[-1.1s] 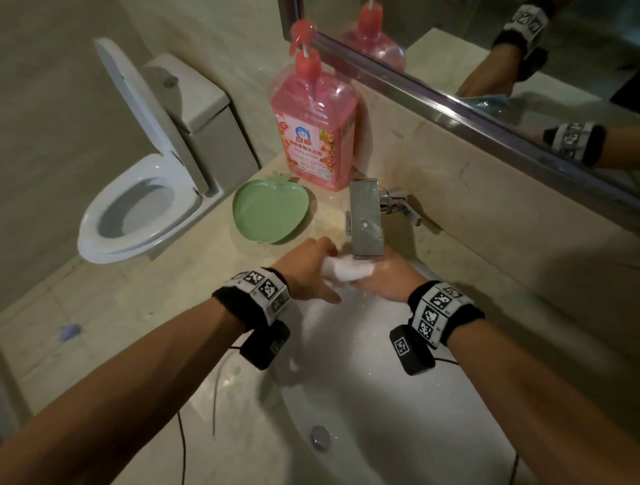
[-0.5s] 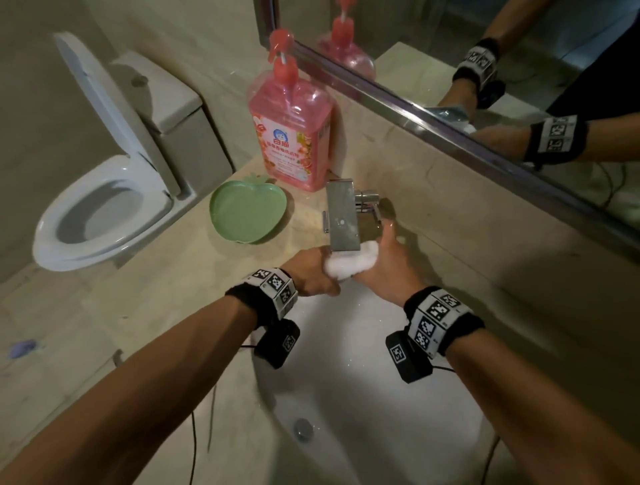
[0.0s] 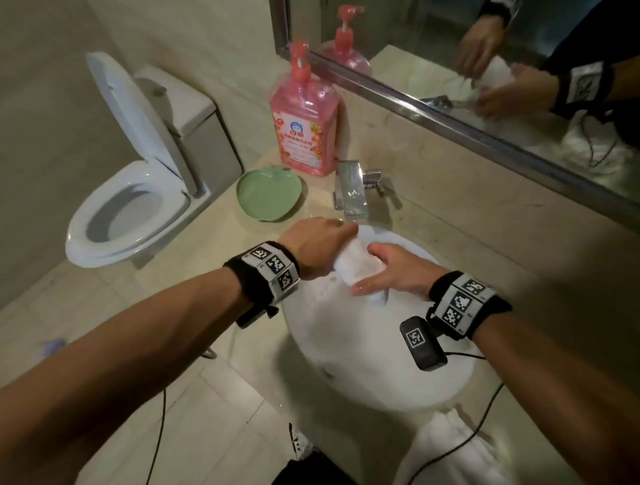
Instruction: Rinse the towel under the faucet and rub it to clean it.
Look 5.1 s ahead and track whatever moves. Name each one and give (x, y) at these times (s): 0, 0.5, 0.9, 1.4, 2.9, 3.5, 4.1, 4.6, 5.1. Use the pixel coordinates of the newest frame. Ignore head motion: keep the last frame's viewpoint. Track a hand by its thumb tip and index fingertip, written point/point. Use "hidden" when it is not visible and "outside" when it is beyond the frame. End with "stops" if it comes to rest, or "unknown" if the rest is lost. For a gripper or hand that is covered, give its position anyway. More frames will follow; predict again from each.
small white towel: (357, 264) (364, 273) (362, 281) (364, 253) (362, 265) (359, 294) (368, 258) (336, 237) (305, 266)
left hand: (339, 259)/(349, 237) (344, 270)/(346, 262) (347, 292)/(342, 289) (342, 265)/(346, 227) (342, 243)/(344, 235) (345, 302)/(345, 300) (362, 258)/(364, 244) (335, 218)/(339, 190) (302, 233)/(314, 218)
right hand: (350, 292)/(354, 266) (362, 291)/(370, 278) (373, 288)/(370, 268) (348, 271)/(350, 255) (343, 298)/(348, 277) (367, 299)/(369, 292) (351, 274)/(377, 261) (331, 227)/(335, 214) (305, 245)/(316, 213)

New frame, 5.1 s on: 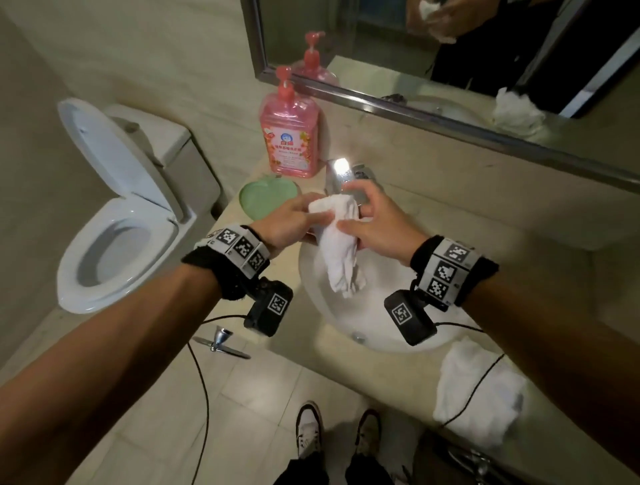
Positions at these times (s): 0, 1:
small white towel: (339, 240) (378, 268)
left hand: (333, 215)/(336, 203) (361, 263)/(360, 243)
right hand: (337, 223)/(340, 197) (393, 268)/(407, 241)

